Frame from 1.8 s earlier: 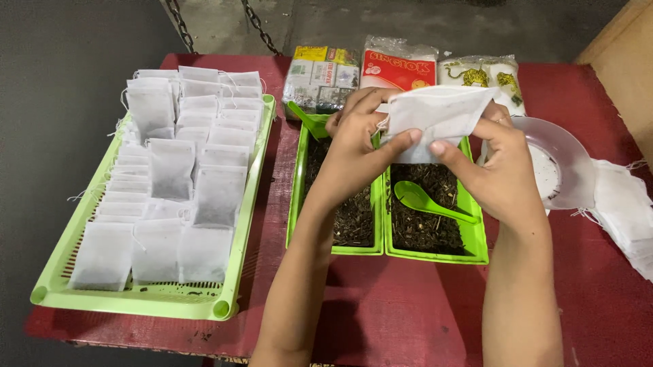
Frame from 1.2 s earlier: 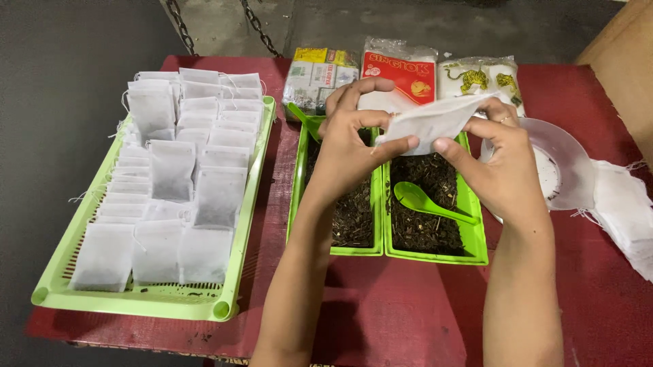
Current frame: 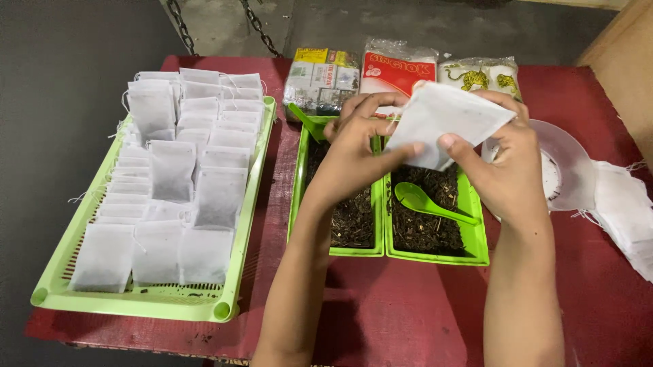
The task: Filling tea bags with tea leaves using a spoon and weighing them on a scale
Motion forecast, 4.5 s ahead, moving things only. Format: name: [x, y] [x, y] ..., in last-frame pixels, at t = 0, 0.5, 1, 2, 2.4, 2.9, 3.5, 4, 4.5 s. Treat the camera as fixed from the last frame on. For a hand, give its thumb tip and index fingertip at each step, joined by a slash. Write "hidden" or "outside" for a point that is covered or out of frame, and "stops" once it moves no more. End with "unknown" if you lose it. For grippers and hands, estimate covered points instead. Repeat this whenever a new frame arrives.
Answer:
white drawstring tea bag: [445, 122] [432, 147] [433, 155] [435, 141] [434, 147] [434, 128] [421, 146] [428, 163] [423, 151]
left hand: [420, 152]/[413, 151] [421, 175]/[415, 153] [423, 185]/[419, 135] [422, 158]/[416, 158] [426, 164]/[414, 161] [422, 144]/[406, 162] [410, 165]/[409, 142] [420, 145]/[425, 136] [414, 138]/[411, 126]
right hand: [444, 137]/[451, 122] [440, 142]/[433, 133] [447, 152]/[438, 139] [439, 150]/[443, 140] [446, 147]/[443, 131] [436, 146]/[450, 110] [439, 152]/[443, 126] [439, 144]/[440, 130] [454, 138]/[437, 126]

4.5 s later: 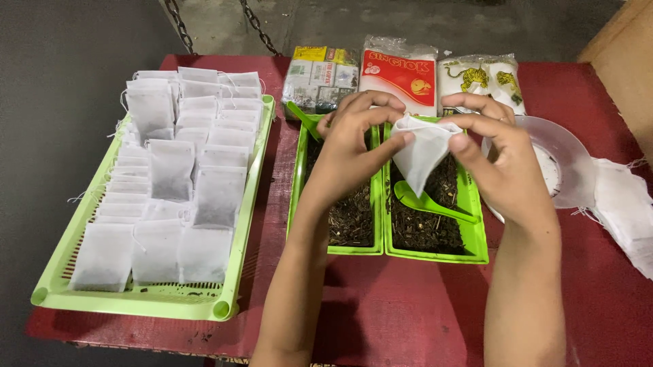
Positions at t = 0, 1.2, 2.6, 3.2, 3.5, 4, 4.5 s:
white drawstring tea bag: [420, 150] [417, 158] [411, 156] [419, 153] [416, 151] [392, 130] [394, 130]
green plastic spoon: [428, 204] [428, 204] [428, 204] [428, 204] [428, 204] [428, 204] [422, 188]
left hand: [411, 136]/[409, 125] [411, 139]/[406, 135] [406, 144]/[398, 124] [413, 187]/[407, 177] [405, 187]/[398, 176] [380, 166]/[372, 154] [381, 162]/[370, 157]
right hand: [451, 136]/[435, 124] [431, 147]/[437, 136] [440, 137]/[443, 129] [444, 139]/[445, 128] [442, 137]/[445, 125] [446, 213]/[460, 215] [448, 202]/[460, 207]

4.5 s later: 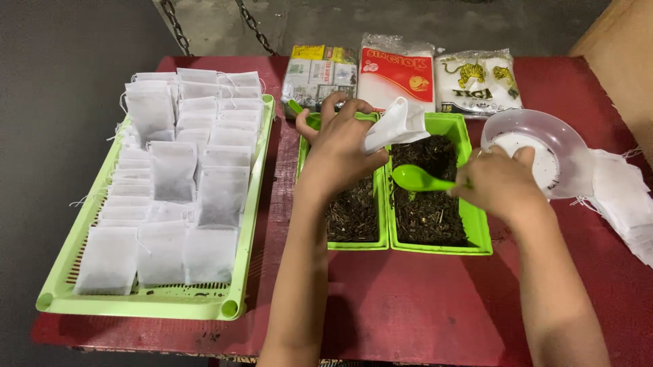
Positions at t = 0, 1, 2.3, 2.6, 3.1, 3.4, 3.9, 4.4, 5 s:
green plastic spoon: [426, 181] [451, 138] [438, 171] [455, 140] [449, 140] [438, 143] [449, 131] [437, 168] [441, 152]
right hand: [450, 195]/[462, 200] [447, 143]/[462, 144] [447, 154]/[450, 155] [461, 132]/[470, 133] [458, 141]/[471, 144] [444, 150]/[447, 152] [463, 145]/[469, 139] [448, 174]/[450, 170] [457, 153]/[466, 154]

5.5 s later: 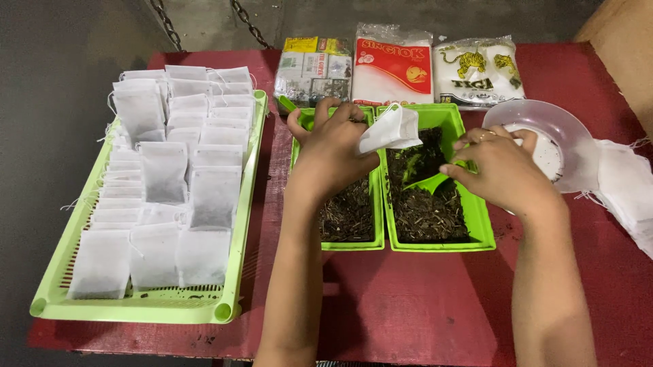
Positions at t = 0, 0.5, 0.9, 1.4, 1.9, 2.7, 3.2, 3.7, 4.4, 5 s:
white drawstring tea bag: [390, 129] [389, 130] [385, 133] [381, 145] [391, 156] [396, 137] [396, 134] [375, 115] [386, 117] [414, 119]
green plastic spoon: [436, 180] [440, 163] [449, 155] [470, 125] [457, 133] [451, 111] [460, 104] [442, 157] [418, 187] [418, 187]
left hand: [371, 157]/[361, 149] [368, 157]/[360, 157] [363, 159]/[357, 158] [357, 172]/[351, 177] [365, 181]/[359, 181] [387, 169]/[369, 159] [387, 167]/[379, 156] [371, 144]/[351, 141] [384, 147]/[370, 125] [400, 166]/[381, 131]
right hand: [443, 171]/[452, 168] [451, 142]/[469, 168] [489, 124]/[483, 148] [536, 91]/[513, 107] [509, 97]/[499, 116] [486, 103]/[485, 110] [533, 77]/[529, 116] [464, 126]/[478, 137] [412, 149]/[418, 132] [448, 108]/[450, 105]

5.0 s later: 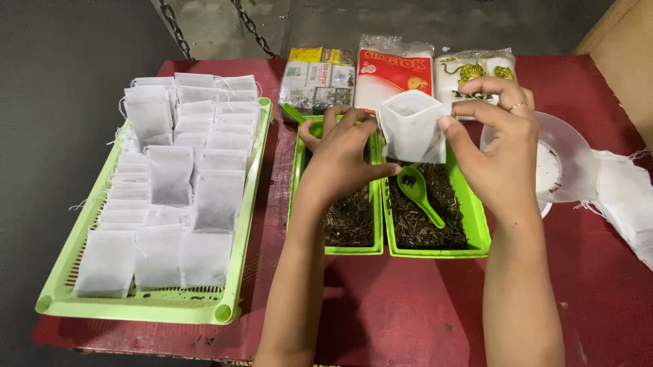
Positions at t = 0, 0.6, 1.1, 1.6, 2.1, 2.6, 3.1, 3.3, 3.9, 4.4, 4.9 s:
white drawstring tea bag: [413, 127] [402, 115] [412, 111] [417, 109] [415, 127] [421, 128] [426, 112] [429, 109] [416, 128] [418, 132] [417, 123]
left hand: [399, 173]/[381, 138] [407, 160]/[391, 139] [399, 156]/[381, 156] [409, 149]/[384, 142] [402, 147]/[401, 143] [405, 152]/[386, 151] [388, 119]/[399, 135] [388, 118]/[395, 143] [401, 132]/[386, 135] [402, 128]/[411, 136] [398, 122]/[403, 123]
right hand: [445, 118]/[447, 115] [406, 163]/[411, 146] [422, 144]/[422, 127] [415, 146]/[418, 145] [414, 144]/[419, 137] [425, 138]/[423, 116] [418, 145]/[421, 123] [437, 123]/[429, 122] [426, 136]/[419, 118] [440, 118]/[439, 118] [437, 117]/[435, 106]

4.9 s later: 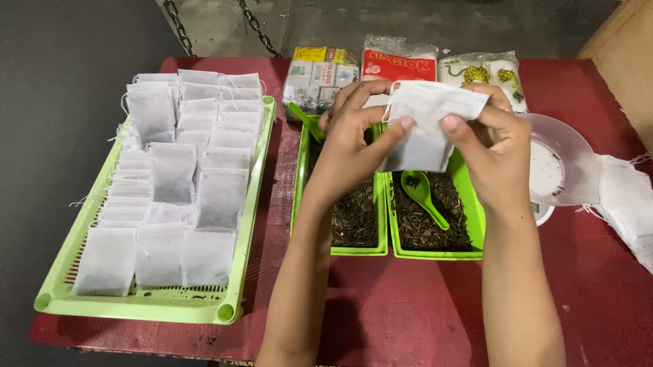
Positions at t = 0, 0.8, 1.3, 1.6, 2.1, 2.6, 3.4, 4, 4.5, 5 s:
white drawstring tea bag: [426, 124] [425, 122] [420, 119] [419, 114] [418, 115] [425, 118] [421, 117] [424, 120] [416, 119] [403, 130]
left hand: [408, 122]/[411, 124] [418, 135]/[396, 140] [408, 122]/[410, 125] [412, 130]/[404, 128] [410, 122]/[409, 123] [413, 140]/[408, 134] [416, 161]/[402, 150] [414, 144]/[398, 145] [401, 140]/[393, 132] [376, 144]/[365, 139]
right hand: [446, 118]/[444, 108] [435, 128]/[427, 118] [439, 124]/[432, 118] [435, 125]/[433, 112] [433, 124]/[430, 113] [418, 140]/[417, 126] [428, 132]/[422, 126] [424, 136]/[425, 126] [434, 130]/[439, 128] [421, 143]/[429, 141]

